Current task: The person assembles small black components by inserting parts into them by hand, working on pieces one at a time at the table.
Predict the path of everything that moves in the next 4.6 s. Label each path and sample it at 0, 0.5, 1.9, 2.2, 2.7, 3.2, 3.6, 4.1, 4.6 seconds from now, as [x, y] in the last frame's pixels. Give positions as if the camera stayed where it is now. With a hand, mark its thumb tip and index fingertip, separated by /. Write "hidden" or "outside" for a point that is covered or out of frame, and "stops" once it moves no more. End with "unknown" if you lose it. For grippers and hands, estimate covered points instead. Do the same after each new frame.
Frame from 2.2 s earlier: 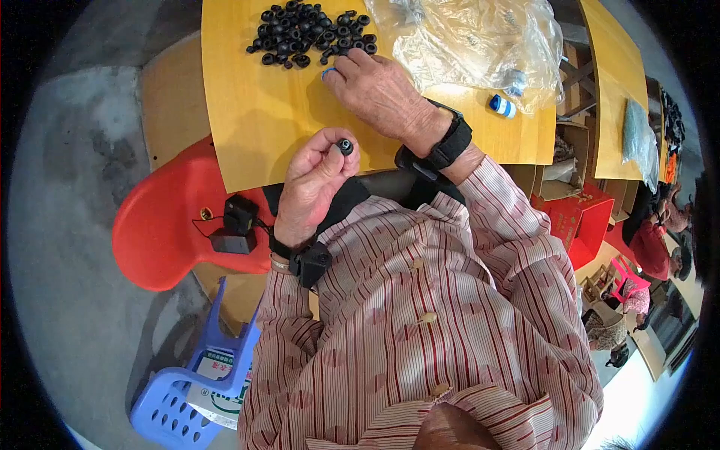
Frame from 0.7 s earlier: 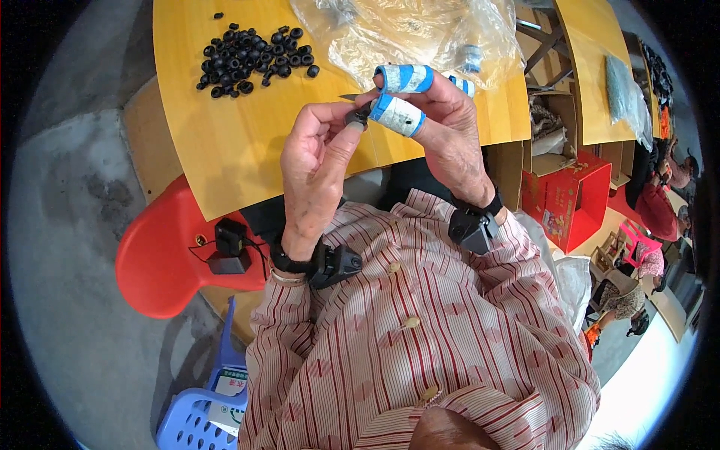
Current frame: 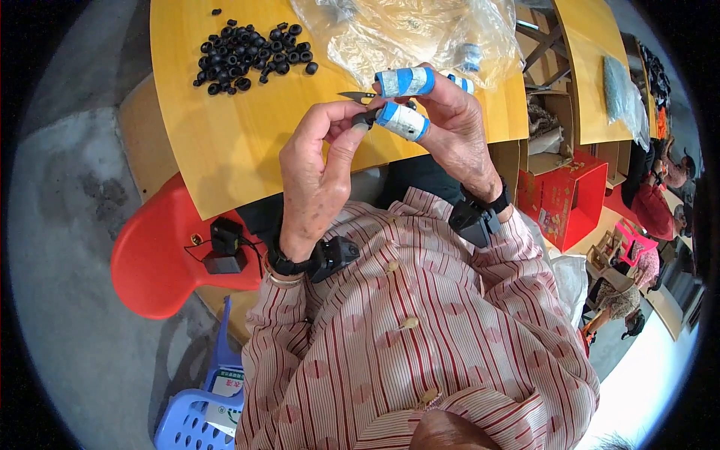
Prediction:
black plastic ring cap: [360, 120] [359, 123] [364, 125] [366, 126] [370, 130] [377, 135] [379, 139] [386, 153] [389, 153]
left hand: [357, 129]/[358, 112] [357, 133]/[355, 115] [358, 131]/[363, 122] [361, 131]/[366, 122] [362, 134]/[367, 124] [371, 138]/[377, 132] [368, 139]/[379, 134] [377, 145]/[385, 145] [385, 162]/[386, 145]
right hand: [385, 118]/[378, 84] [386, 127]/[375, 93] [388, 153]/[378, 98] [389, 150]/[378, 105] [390, 148]/[385, 93] [399, 152]/[386, 106] [397, 114]/[380, 85] [406, 139]/[378, 106] [420, 144]/[395, 116]

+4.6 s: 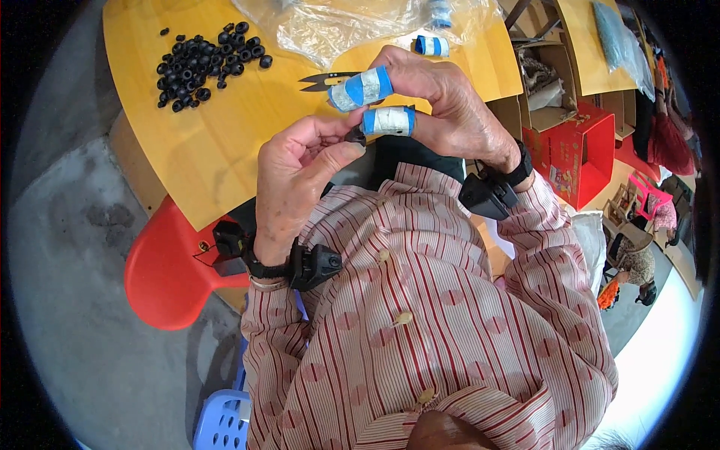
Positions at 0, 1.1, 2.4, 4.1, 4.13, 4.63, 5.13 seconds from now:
black plastic ring cap: [356, 137] [357, 132] [356, 132] [370, 142] [371, 142] [364, 147] [370, 154]
left hand: [355, 148]/[354, 128] [351, 143]/[353, 121] [346, 133]/[351, 130] [363, 136]/[365, 145] [363, 136]/[365, 145] [388, 181]/[358, 104] [388, 189]/[376, 118]
right hand: [389, 121]/[349, 99] [393, 120]/[352, 101] [366, 153]/[356, 108] [383, 156]/[372, 125] [382, 157]/[373, 127] [371, 170]/[373, 137] [375, 179]/[380, 143]

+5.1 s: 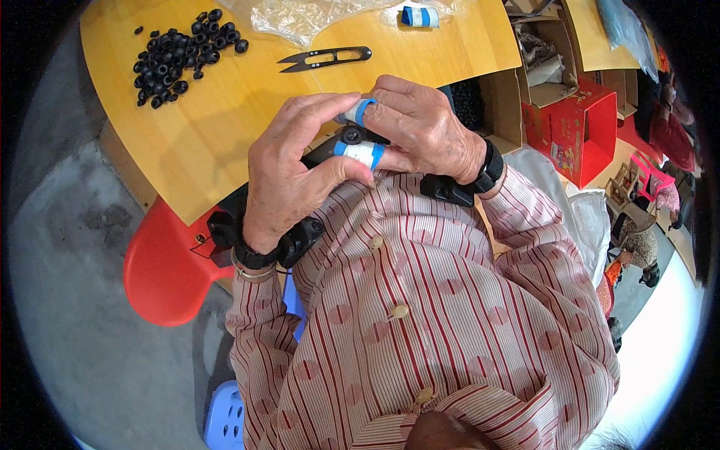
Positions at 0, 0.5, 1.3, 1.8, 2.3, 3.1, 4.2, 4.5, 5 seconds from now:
black plastic ring cap: [352, 136] [351, 134] [386, 111] hidden hidden hidden hidden hidden hidden
left hand: [373, 171]/[355, 97] [375, 178]/[344, 102] [325, 139]/[322, 106] [307, 130]/[307, 108] [216, 90]/[211, 79] [264, 86]/[254, 73] [264, 99]/[256, 81] [268, 94]/[260, 81] [272, 93]/[265, 81]
right hand: [359, 161]/[362, 123] [357, 159]/[357, 121] [388, 130]/[385, 92] [511, 101]/[521, 84] [517, 109]/[527, 96] [480, 19]/outside outside [346, 19]/outside outside

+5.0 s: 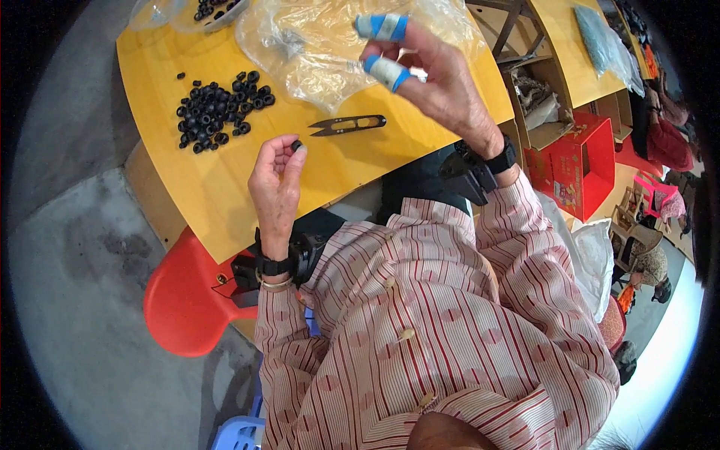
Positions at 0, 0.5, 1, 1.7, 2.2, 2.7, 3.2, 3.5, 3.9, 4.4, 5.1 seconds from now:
right hand: [372, 67]/[362, 30] [403, 40]/[400, 24] [384, 47]/[368, 31] outside [401, 30]/[400, 15] [404, 20]/[400, 0] outside outside outside outside outside

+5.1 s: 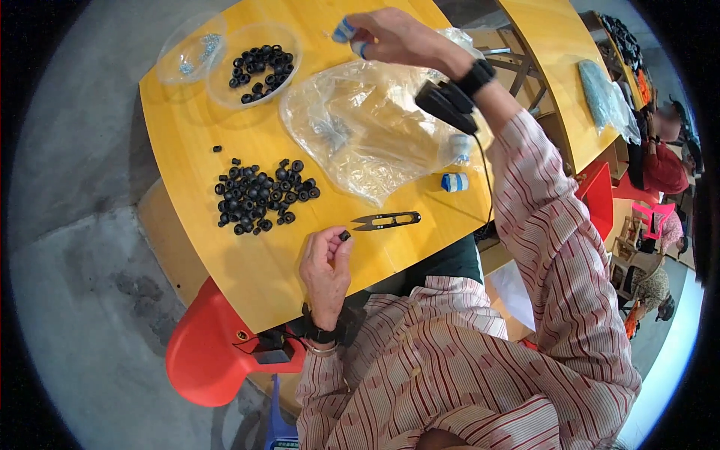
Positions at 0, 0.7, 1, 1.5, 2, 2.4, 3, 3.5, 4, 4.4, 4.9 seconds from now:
black plastic ring cap: [344, 235] [343, 238] [344, 238] [344, 238] [337, 252] [345, 288] [370, 326] [403, 351] [433, 373] [435, 374] [412, 365]
small silver metal nut: hidden hidden hidden hidden hidden hidden [386, 327] [416, 346] [445, 363] [450, 364] [445, 361]
left hand: [345, 243]/[339, 232] [346, 244]/[340, 234] [346, 243]/[339, 233] [346, 245]/[339, 234] [344, 261]/[336, 244] [348, 296]/[336, 275] [376, 335]/[359, 317] [408, 359]/[396, 345] [437, 377]/[426, 368] [441, 381]/[427, 366] [395, 375]/[420, 355]
right hand: [357, 46]/[344, 34] [323, 34]/[318, 26] [327, 37]/[322, 28] [321, 39]/[308, 30] [333, 134]/[305, 107] [372, 308]/[350, 282] [418, 332]/[404, 312] [429, 352]/[422, 339] [454, 359]/[456, 350] [460, 360]/[462, 350] [458, 357]/[457, 344]

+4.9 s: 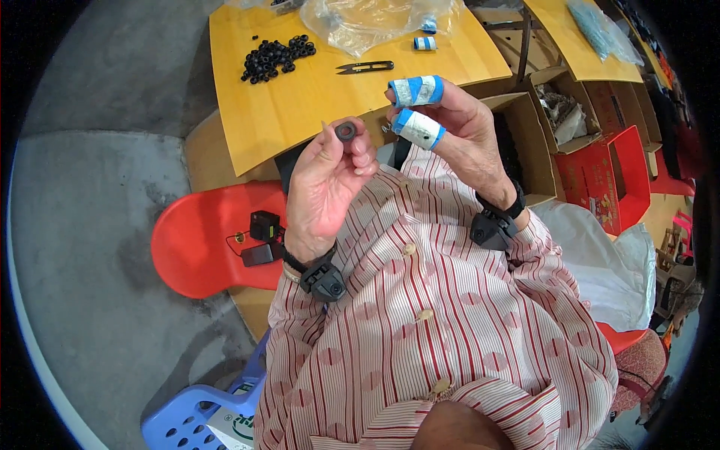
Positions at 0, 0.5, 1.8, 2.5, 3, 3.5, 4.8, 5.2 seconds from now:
black plastic ring cap: [345, 132] [364, 143] [360, 143] [322, 125] [306, 118] [297, 121] hidden [298, 103]
small silver metal nut: [386, 128] [388, 127] [361, 143] [322, 125] [306, 119] [297, 122] hidden [298, 105]
left hand: [318, 126]/[359, 128] [370, 154]/[363, 132] [349, 147]/[366, 135] [322, 137]/[330, 125] [309, 125]/[305, 114] [300, 126]/[297, 117] [291, 104]/[285, 96] [303, 108]/[292, 97]
right hand: [405, 128]/[392, 89] [405, 130]/[393, 92] [385, 150]/[375, 121] [333, 143]/[310, 123] [322, 80]/[306, 72] [321, 75]/[296, 67] [305, 103]/[294, 73] [317, 112]/[305, 91]

